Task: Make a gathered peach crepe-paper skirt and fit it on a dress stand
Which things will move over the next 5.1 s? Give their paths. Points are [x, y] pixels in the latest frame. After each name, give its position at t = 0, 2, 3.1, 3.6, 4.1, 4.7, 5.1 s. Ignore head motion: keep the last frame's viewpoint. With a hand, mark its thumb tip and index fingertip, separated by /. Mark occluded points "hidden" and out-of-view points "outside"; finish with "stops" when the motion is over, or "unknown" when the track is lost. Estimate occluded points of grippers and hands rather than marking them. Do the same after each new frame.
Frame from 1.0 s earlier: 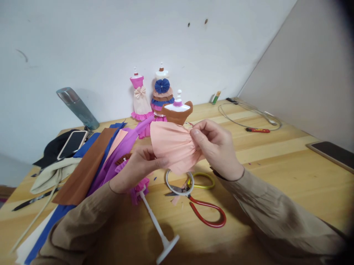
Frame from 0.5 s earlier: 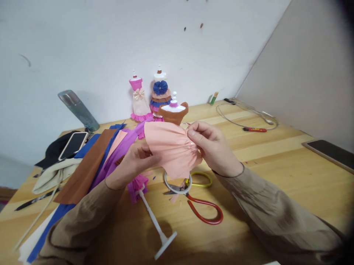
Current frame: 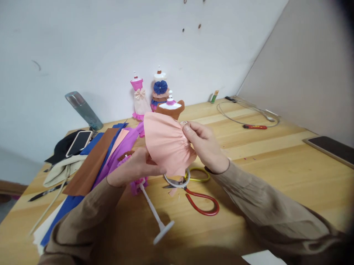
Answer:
gathered peach crepe-paper skirt: [168, 144] [171, 152] [175, 182] [170, 183] [165, 182] [169, 188] [165, 184]
left hand: [173, 171]/[170, 160] [179, 177]/[183, 179] [163, 158]/[161, 152] [165, 164]/[164, 166] [164, 162]/[163, 164] [165, 164]/[162, 166] [162, 161]/[160, 163]
right hand: [181, 127]/[189, 139] [183, 126]/[186, 138] [165, 154]/[171, 155] [162, 160]/[173, 162] [161, 166]/[171, 164] [183, 155]/[172, 162] [189, 144]/[169, 160]

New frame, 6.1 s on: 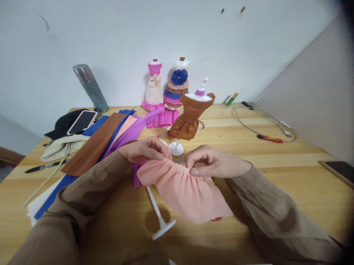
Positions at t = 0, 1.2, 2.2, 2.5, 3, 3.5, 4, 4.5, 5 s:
gathered peach crepe-paper skirt: [183, 189] [178, 170] [172, 166] [168, 166] [170, 167] [169, 169] [171, 162] [173, 166] [172, 168]
left hand: [165, 160]/[166, 162] [178, 198]/[156, 210] [181, 206]/[167, 187] [183, 203]/[169, 195] [179, 204]/[172, 186] [168, 184]/[167, 169] [164, 177]/[156, 174] [159, 172]/[157, 176] [150, 171]/[146, 185]
right hand: [187, 175]/[194, 176] [181, 144]/[186, 150] [181, 141]/[183, 149] [178, 142]/[182, 150] [178, 142]/[180, 150] [176, 145]/[182, 152] [180, 143]/[182, 149] [181, 142]/[182, 148] [179, 145]/[181, 150]

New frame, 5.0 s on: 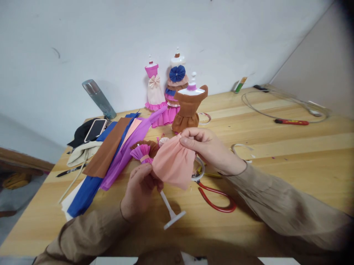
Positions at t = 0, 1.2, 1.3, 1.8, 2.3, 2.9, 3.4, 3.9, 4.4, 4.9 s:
gathered peach crepe-paper skirt: [174, 162] [190, 179] [187, 176] [184, 175] [176, 169] [137, 149] [107, 145] [86, 142] [111, 139] [114, 138]
white stand with short magenta pleated dress: [143, 156] [143, 156] [143, 156] [143, 156] [143, 156] [145, 164] [146, 171] [146, 156] [139, 156] [155, 183]
left hand: [154, 166]/[152, 179] [182, 154]/[176, 156] [181, 153]/[175, 156] [181, 153]/[176, 156] [178, 149]/[172, 153] [123, 125]/[119, 129] [89, 118]/[86, 123] [56, 114]/[48, 121] [103, 119]/[101, 121] [109, 121]/[106, 122]
right hand: [177, 140]/[182, 145] [197, 160]/[198, 160] [196, 156]/[193, 153] [195, 154]/[190, 156] [199, 150]/[189, 147] [186, 146]/[194, 149] [159, 196]/[168, 199] [160, 178]/[168, 183] [150, 168]/[158, 173] [167, 174]/[175, 176]

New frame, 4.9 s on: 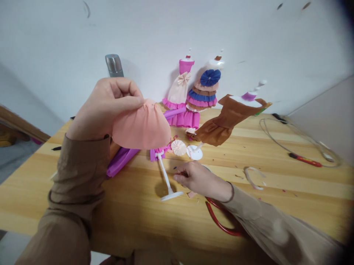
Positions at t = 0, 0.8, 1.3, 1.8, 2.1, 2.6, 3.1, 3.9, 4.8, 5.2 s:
gathered peach crepe-paper skirt: [142, 127] [143, 133] [143, 133] [145, 138] [146, 139] [154, 153] [170, 160] [188, 171] [173, 161] [183, 165]
white stand with brown paper dress: [226, 122] [226, 122] [226, 122] [226, 122] [226, 122] [221, 115] [211, 121] [225, 120] [216, 122] [217, 115]
white tape roll: [204, 172] [204, 172] [201, 177] [220, 165] [225, 165] stops
left hand: [142, 104]/[139, 105] [149, 111]/[144, 114] [147, 108]/[144, 111] [152, 112]/[146, 115] [153, 115]/[147, 117] [166, 126]/[164, 132] [187, 142]/[179, 143] [193, 148]/[183, 147] [175, 124]/[168, 128] [195, 145]/[184, 148]
right hand: [176, 178]/[186, 182] [191, 156]/[201, 164] [197, 164]/[198, 166] [220, 163]/[219, 168] [204, 151]/[211, 153] [200, 152]/[206, 161] [205, 157]/[201, 169] [215, 152]/[211, 167] [210, 149]/[210, 162] [203, 149]/[213, 159]

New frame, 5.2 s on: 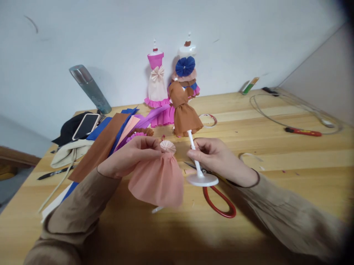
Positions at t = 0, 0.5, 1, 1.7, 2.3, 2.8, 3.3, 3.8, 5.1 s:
gathered peach crepe-paper skirt: [158, 179] [166, 175] [168, 176] [168, 187] [153, 178] [164, 183] [167, 182] [182, 204] [173, 213]
white stand with brown paper dress: [184, 116] [179, 115] [178, 115] [178, 116] [193, 117] [179, 131] [174, 136] [173, 142] [172, 148]
left hand: [169, 152]/[159, 157] [172, 148]/[163, 151] [170, 147]/[162, 151] [168, 153]/[160, 157] [162, 150]/[155, 151] [171, 153]/[164, 155] [171, 155]/[163, 158] [176, 168]/[170, 174] [166, 169]/[159, 174]
right hand: [183, 152]/[198, 158] [180, 152]/[196, 159] [177, 154]/[195, 158] [175, 153]/[192, 158] [182, 152]/[179, 158] [181, 161]/[182, 168] [179, 161]/[184, 170] [177, 166]/[187, 175] [189, 158]/[174, 167]

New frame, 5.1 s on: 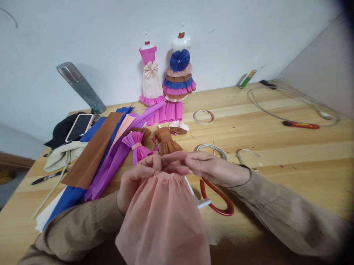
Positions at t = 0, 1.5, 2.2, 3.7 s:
gathered peach crepe-paper skirt: [164, 219] [191, 211] [192, 202] [180, 211]
white stand with brown paper dress: [168, 144] [168, 144] [168, 144] [160, 148]
left hand: [158, 172]/[151, 177] [176, 186]/[170, 184] [173, 185]/[169, 184] [176, 188]/[171, 187]
right hand: [183, 159]/[169, 168] [211, 168]/[200, 160] unknown

